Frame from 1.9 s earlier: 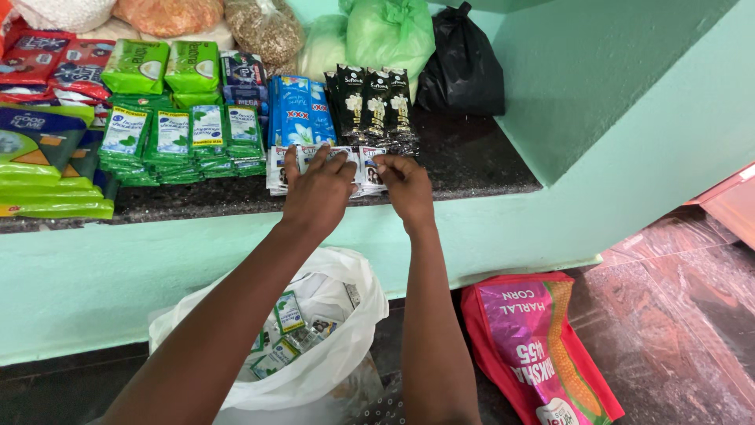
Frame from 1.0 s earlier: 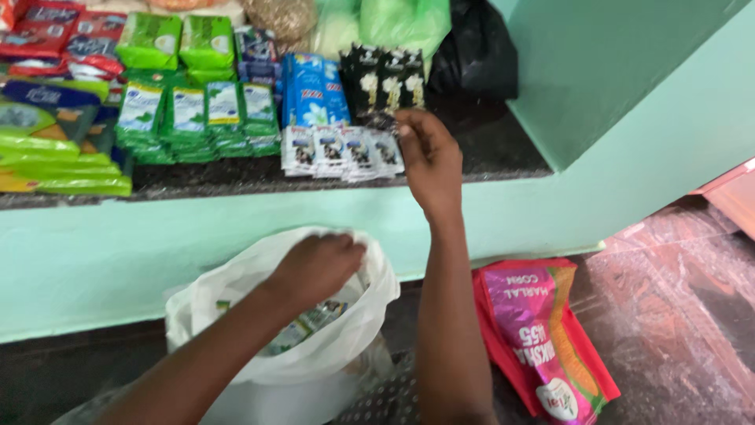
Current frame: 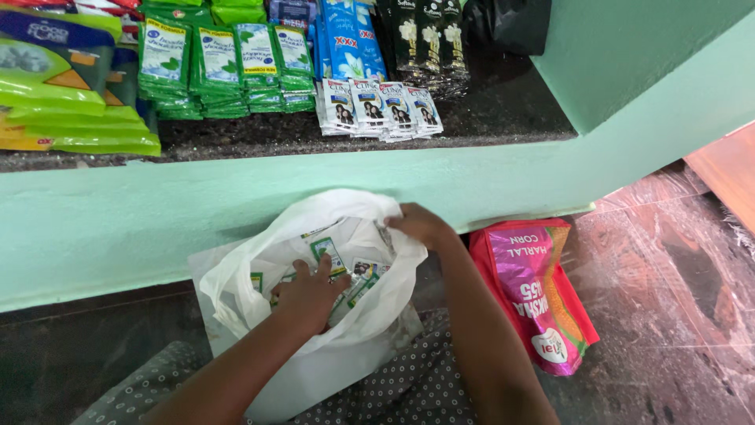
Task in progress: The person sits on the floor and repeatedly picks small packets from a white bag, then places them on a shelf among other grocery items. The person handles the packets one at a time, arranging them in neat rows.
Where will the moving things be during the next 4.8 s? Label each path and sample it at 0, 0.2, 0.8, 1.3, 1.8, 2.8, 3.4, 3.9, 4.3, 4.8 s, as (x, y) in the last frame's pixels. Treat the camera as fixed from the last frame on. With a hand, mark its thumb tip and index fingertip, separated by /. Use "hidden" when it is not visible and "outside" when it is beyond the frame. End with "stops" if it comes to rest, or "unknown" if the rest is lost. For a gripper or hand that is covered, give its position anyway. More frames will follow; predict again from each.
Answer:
white plastic bag: (316, 272) (316, 269) (321, 269) (321, 289) stops
white shampoo sachet: hidden hidden hidden (335, 253) (342, 238) (346, 113) (331, 123) (346, 110) stops
white shampoo sachet: hidden hidden hidden hidden hidden hidden hidden (354, 251) (352, 256) (352, 210)
left hand: (322, 326)/(350, 281) (322, 334)/(350, 279) (320, 276)/(325, 258) (318, 263)/(323, 256) (318, 213)/(321, 204) (326, 156)/(319, 118) (327, 160)/(320, 119) (333, 260)/(340, 250) (345, 257)/(342, 249) (317, 218)/(325, 212)
right hand: (381, 224)/(382, 219) (395, 205)/(383, 198) (347, 213)/(353, 186) (350, 260)/(343, 250) (354, 229)/(347, 221) (351, 105)/(358, 95) (337, 112)/(342, 107) (361, 249)/(365, 243) (360, 257)/(366, 255) (365, 215)/(365, 200)

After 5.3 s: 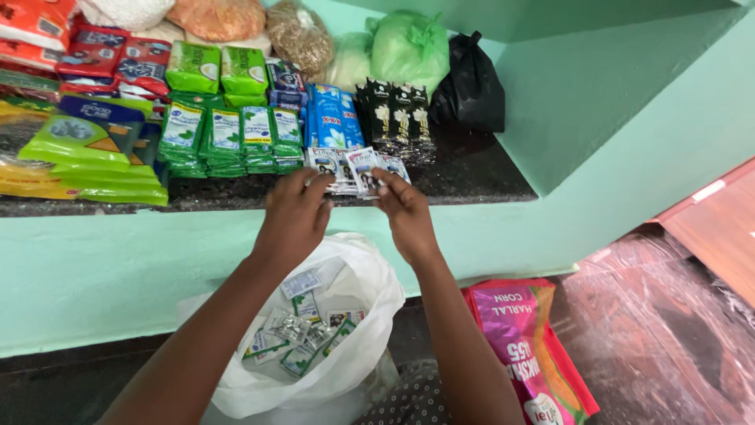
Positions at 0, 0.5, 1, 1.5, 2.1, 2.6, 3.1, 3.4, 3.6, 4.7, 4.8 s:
white shampoo sachet: (365, 170) (350, 165) (350, 157) stops
white shampoo sachet: hidden hidden hidden (317, 293) (328, 276) (343, 212) (376, 170) stops
left hand: (328, 204)/(329, 178) (343, 191)/(341, 161) (326, 307)/(325, 296) (303, 297)/(307, 293) (331, 283)/(334, 268) (336, 194)/(328, 161) (368, 187)/(366, 158) (366, 188)/(361, 161) (364, 190)/(358, 160) (305, 288)/(307, 271) (308, 281)/(313, 269)
right hand: (381, 189)/(373, 173) (358, 171)/(357, 161) (333, 267)/(334, 267) (333, 311)/(329, 284) (338, 267)/(332, 260) (363, 204)/(348, 204) (391, 189)/(380, 166) (386, 181)/(381, 166) (393, 190)/(388, 181) (331, 300)/(334, 291) (329, 291)/(327, 284)

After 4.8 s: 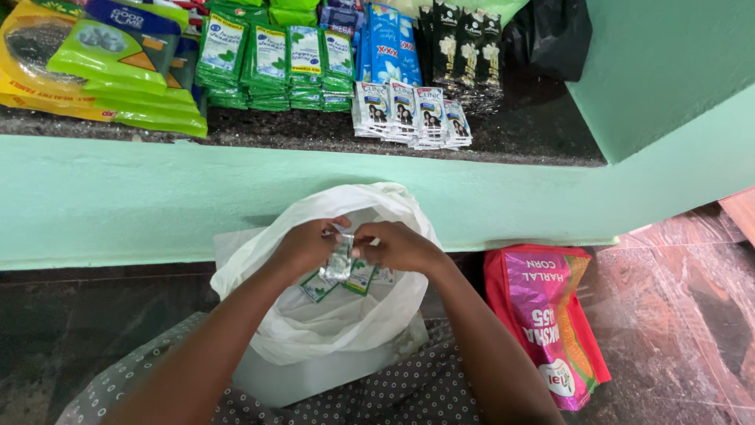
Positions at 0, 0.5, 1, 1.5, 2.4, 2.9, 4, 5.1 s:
white shampoo sachet: (339, 256) (337, 234) (378, 238) (463, 127) (452, 129) stops
green shampoo sachet: hidden hidden hidden hidden hidden (340, 271) (372, 188) (217, 55)
left hand: (337, 239)/(343, 227) (340, 229)/(343, 223) (374, 249)/(366, 204) (450, 151)/(449, 104) (435, 169)/(433, 133) (328, 278)/(339, 250) (370, 203)/(361, 204) (144, 83)/(149, 93)
right hand: (360, 255)/(357, 246) (360, 235)/(345, 217) (393, 232)/(376, 202) (482, 144)/(480, 129) (508, 133)/(508, 122) (351, 275)/(352, 270) (370, 194)/(382, 160) (211, 50)/(212, 33)

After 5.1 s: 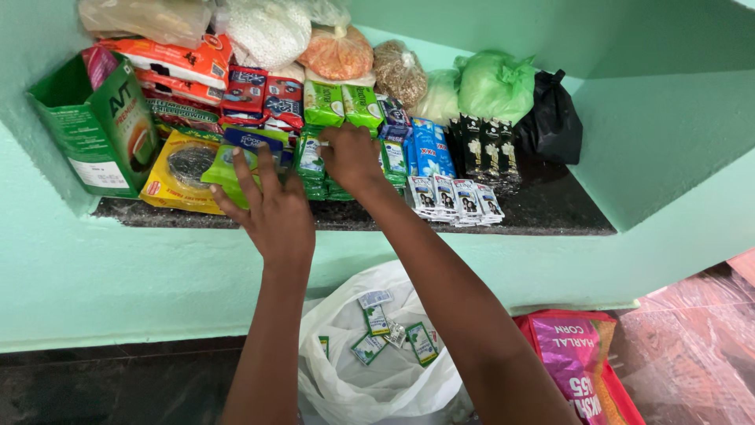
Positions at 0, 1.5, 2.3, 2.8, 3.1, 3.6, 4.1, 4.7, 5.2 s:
green shampoo sachet: hidden (398, 306) (385, 193) (346, 156) stops
green shampoo sachet: (376, 319) (376, 319) (376, 319) (376, 319) (376, 319) (390, 312) (402, 307) (416, 249) (385, 155)
left hand: (292, 181)/(291, 187) (390, 303)/(390, 300) (355, 199)/(355, 183) (345, 225)/(350, 193) (349, 228)/(355, 190) (391, 314)/(395, 305) (392, 312)/(393, 294) (414, 256)/(408, 261) (375, 202)/(373, 183)
right hand: (321, 153)/(322, 141) (412, 304)/(403, 280) (401, 205)/(393, 193) (355, 163)/(345, 153) (351, 169)/(347, 156) (412, 296)/(409, 296) (409, 305)/(403, 284) (442, 261)/(433, 258) (391, 156)/(406, 123)

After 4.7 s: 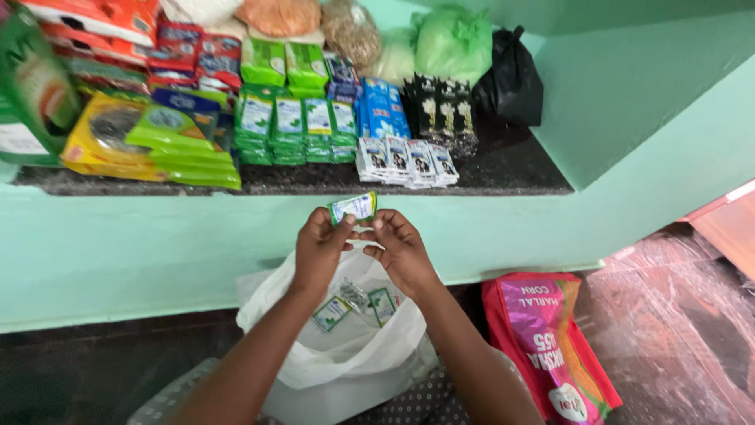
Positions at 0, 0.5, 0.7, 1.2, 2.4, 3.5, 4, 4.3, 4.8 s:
green shampoo sachet: (353, 209) (317, 109) (311, 114) (319, 112) stops
green shampoo sachet: (332, 313) (332, 313) (332, 313) (332, 313) (360, 216) (348, 119) (349, 112) stops
white shampoo sachet: (353, 295) (353, 295) (353, 295) (353, 295) (353, 295) (353, 295) (353, 295) (353, 295) (366, 276)
left hand: (350, 216)/(346, 222) (301, 158)/(295, 135) (309, 165)/(296, 125) (312, 171)/(306, 143) (361, 206)/(354, 184) (337, 167)/(330, 129) (338, 173)/(335, 138) (356, 260)/(357, 256) (357, 274)/(355, 268)
right hand: (380, 220)/(372, 218) (325, 110)/(340, 72) (317, 114)/(315, 92) (327, 109)/(318, 94) (387, 215)/(378, 214) (358, 109)/(360, 101) (369, 114)/(370, 104) (386, 258)/(379, 259) (379, 268)/(378, 265)

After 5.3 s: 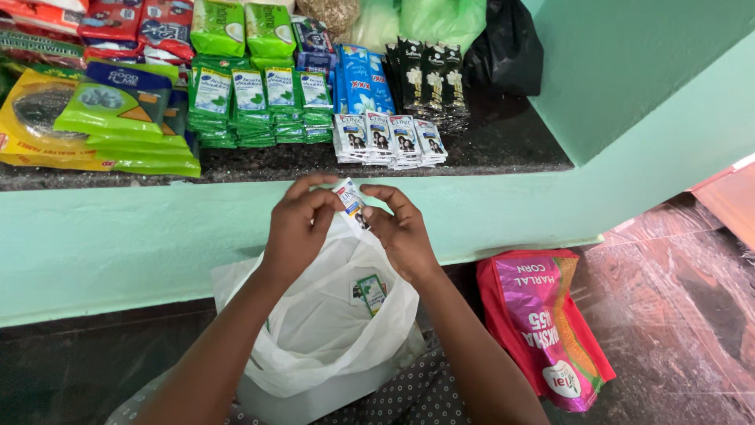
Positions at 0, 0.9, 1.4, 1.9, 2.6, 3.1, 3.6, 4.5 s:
white shampoo sachet: (352, 205) (352, 145) (346, 134) (351, 136) (349, 127) stops
white shampoo sachet: (359, 290) (359, 290) (359, 290) (359, 290) (359, 290) (363, 283) (347, 275) (403, 129)
green shampoo sachet: (373, 294) (373, 294) (373, 294) (373, 294) (373, 294) (374, 286) (378, 277) (379, 287)
left hand: (328, 206)/(337, 203) (344, 172)/(343, 140) (341, 171)/(344, 144) (345, 177)/(343, 144) (347, 188)/(348, 163) (357, 293)/(357, 277) (335, 284)/(334, 274) (371, 177)/(370, 149)
right hand: (366, 211)/(364, 194) (370, 147)/(363, 134) (368, 157)/(359, 144) (370, 164)/(369, 145) (381, 161)/(381, 140) (378, 297)/(372, 266) (379, 273)/(373, 262) (413, 135)/(418, 126)

